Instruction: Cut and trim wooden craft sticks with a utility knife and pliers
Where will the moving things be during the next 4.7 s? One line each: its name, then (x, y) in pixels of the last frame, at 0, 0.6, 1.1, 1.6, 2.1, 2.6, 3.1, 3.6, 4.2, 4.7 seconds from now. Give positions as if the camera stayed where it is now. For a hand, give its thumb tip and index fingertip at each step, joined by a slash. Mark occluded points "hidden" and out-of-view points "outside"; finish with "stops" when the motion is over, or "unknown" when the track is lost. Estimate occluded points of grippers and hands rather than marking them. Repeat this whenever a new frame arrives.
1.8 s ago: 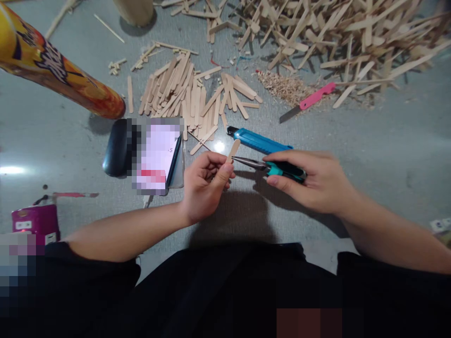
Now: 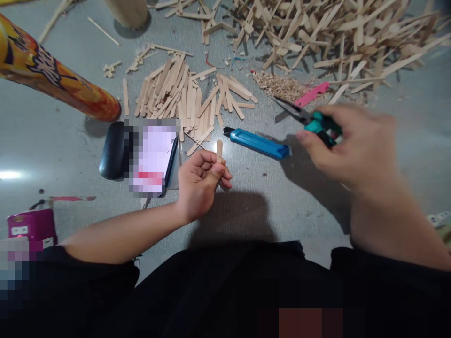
teal-handled needle-nose pliers: (311, 120) (299, 118) (295, 123) (268, 167) (268, 170) (268, 171) (268, 170) (269, 163) (263, 180) (298, 120)
wooden craft stick: (219, 155) (223, 155) (221, 154) (227, 156) (230, 157) (231, 160) (232, 162) (231, 159) (214, 156) (218, 155)
left hand: (231, 159)/(217, 167) (235, 161)/(221, 167) (234, 158)/(220, 165) (238, 161)/(224, 166) (238, 164)/(228, 166) (240, 166)/(228, 171) (242, 168)/(227, 173) (242, 168)/(227, 172) (230, 159)/(212, 165) (232, 159)/(215, 167)
right hand: (295, 135)/(300, 122) (293, 132)/(296, 114) (300, 132)/(293, 114) (267, 176)/(261, 168) (265, 178)/(258, 171) (269, 179)/(262, 176) (264, 181)/(263, 182) (274, 166)/(267, 157) (252, 199)/(256, 197) (303, 131)/(297, 115)

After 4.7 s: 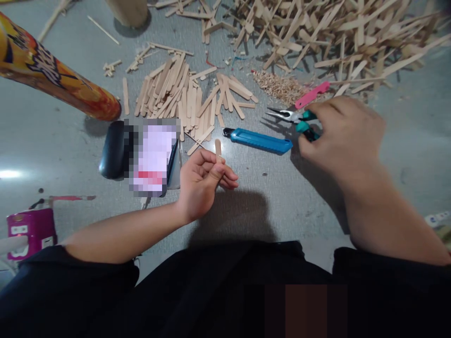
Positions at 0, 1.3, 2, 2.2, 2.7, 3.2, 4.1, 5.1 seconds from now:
teal-handled needle-nose pliers: (300, 119) (279, 148) (268, 167) (268, 168) (267, 170) (266, 170) (265, 173) (270, 162)
wooden craft stick: (218, 154) (225, 159) (228, 153) (230, 155) stops
left hand: (233, 158)/(216, 166) (234, 163)/(219, 171) (236, 157)/(222, 166) (239, 158)/(223, 167) (240, 160)/(223, 169) (241, 160)/(223, 169) (241, 166)/(221, 165) (240, 157)/(224, 164)
right hand: (304, 131)/(298, 114) (279, 151)/(271, 127) (269, 176)/(261, 169) (270, 177)/(260, 170) (265, 178)/(261, 175) (265, 178)/(262, 174) (263, 180)/(259, 178) (272, 171)/(267, 158)

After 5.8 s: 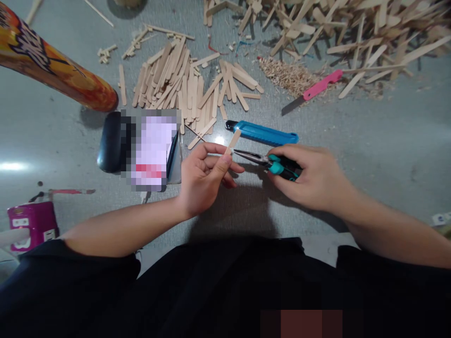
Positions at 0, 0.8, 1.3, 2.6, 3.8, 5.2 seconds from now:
teal-handled needle-nose pliers: (271, 162) (272, 163) (272, 165) (270, 172) (280, 164) (267, 167)
wooden craft stick: (231, 146) (233, 148) (235, 149) (235, 152) (242, 171) (233, 153)
left hand: (239, 147)/(223, 156) (242, 151)/(221, 160) (243, 156)/(228, 157) (244, 161)/(228, 161) (238, 170)/(232, 172) (237, 155)/(229, 155)
right hand: (271, 173)/(269, 169) (271, 174)/(266, 167) (270, 175)/(269, 171) (267, 181)/(267, 181) (281, 162)/(274, 156) (267, 175)/(261, 164)

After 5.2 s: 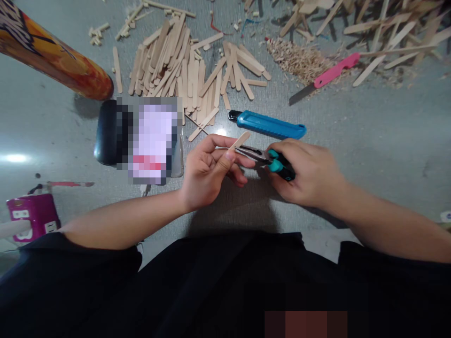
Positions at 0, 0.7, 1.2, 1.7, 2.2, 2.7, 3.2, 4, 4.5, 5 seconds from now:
teal-handled needle-nose pliers: (271, 161) (267, 163) (268, 163) (269, 162) (269, 162) (268, 163) (270, 170) (272, 160) (272, 156) (272, 154)
wooden craft stick: (236, 146) (234, 145) (234, 144) (235, 142) (235, 142) (234, 142) (236, 144) (231, 137) stops
left hand: (241, 147)/(232, 147) (240, 147)/(226, 148) (238, 148)/(227, 150) (236, 147)/(228, 146) (238, 146)/(226, 148) (236, 148)/(221, 151) (240, 150)/(226, 151) (236, 138)/(226, 143) (237, 137)/(227, 149) (235, 135)/(229, 147)
right hand: (270, 169)/(265, 157) (268, 173)/(262, 161) (267, 173)/(263, 162) (267, 173)/(263, 163) (268, 172)/(263, 163) (267, 171)/(263, 163) (264, 181)/(266, 182) (271, 171)/(269, 162) (271, 167)/(268, 154) (274, 164)/(269, 149)

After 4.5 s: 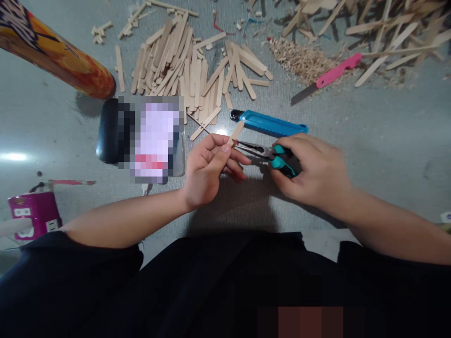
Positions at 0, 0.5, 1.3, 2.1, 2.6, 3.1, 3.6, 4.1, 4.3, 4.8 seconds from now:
wooden craft stick: (234, 136) (234, 135) (236, 138) (239, 140) (240, 142) stops
left hand: (240, 136)/(229, 148) (238, 134)/(231, 146) (243, 139)/(232, 149) (242, 145)/(232, 151) (242, 148)/(229, 153) (242, 146)/(228, 152) (245, 146)/(232, 157) (241, 147)/(224, 156) (237, 150)/(223, 158) (243, 146)/(229, 158)
right hand: (273, 167)/(270, 153) (276, 164)/(271, 149) (270, 169)/(271, 168) (270, 171)/(266, 165) (270, 173)/(266, 165) (272, 171)/(267, 163) (277, 167)/(269, 158) (271, 170)/(268, 160) (271, 172)/(266, 164) (274, 166)/(268, 157)

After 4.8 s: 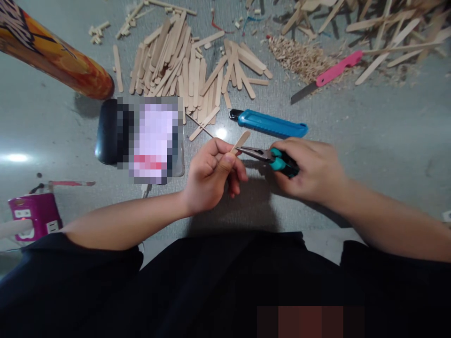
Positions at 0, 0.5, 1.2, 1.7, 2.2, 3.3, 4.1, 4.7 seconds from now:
teal-handled needle-nose pliers: (272, 158) (272, 166) (273, 162) (275, 160) (271, 169) (273, 162) stops
left hand: (242, 146)/(228, 158) (240, 153)/(230, 161) (239, 150)/(227, 158) (243, 148)/(229, 160) (238, 152)/(227, 162) (240, 148)/(226, 158) (242, 150)/(230, 159) (248, 154)/(233, 160)
right hand: (274, 166)/(268, 156) (272, 177)/(267, 172) (273, 170)/(268, 164) (275, 169)/(269, 162) (268, 181)/(267, 179) (271, 173)/(268, 167) (270, 174)/(270, 168) (274, 168)/(272, 166)

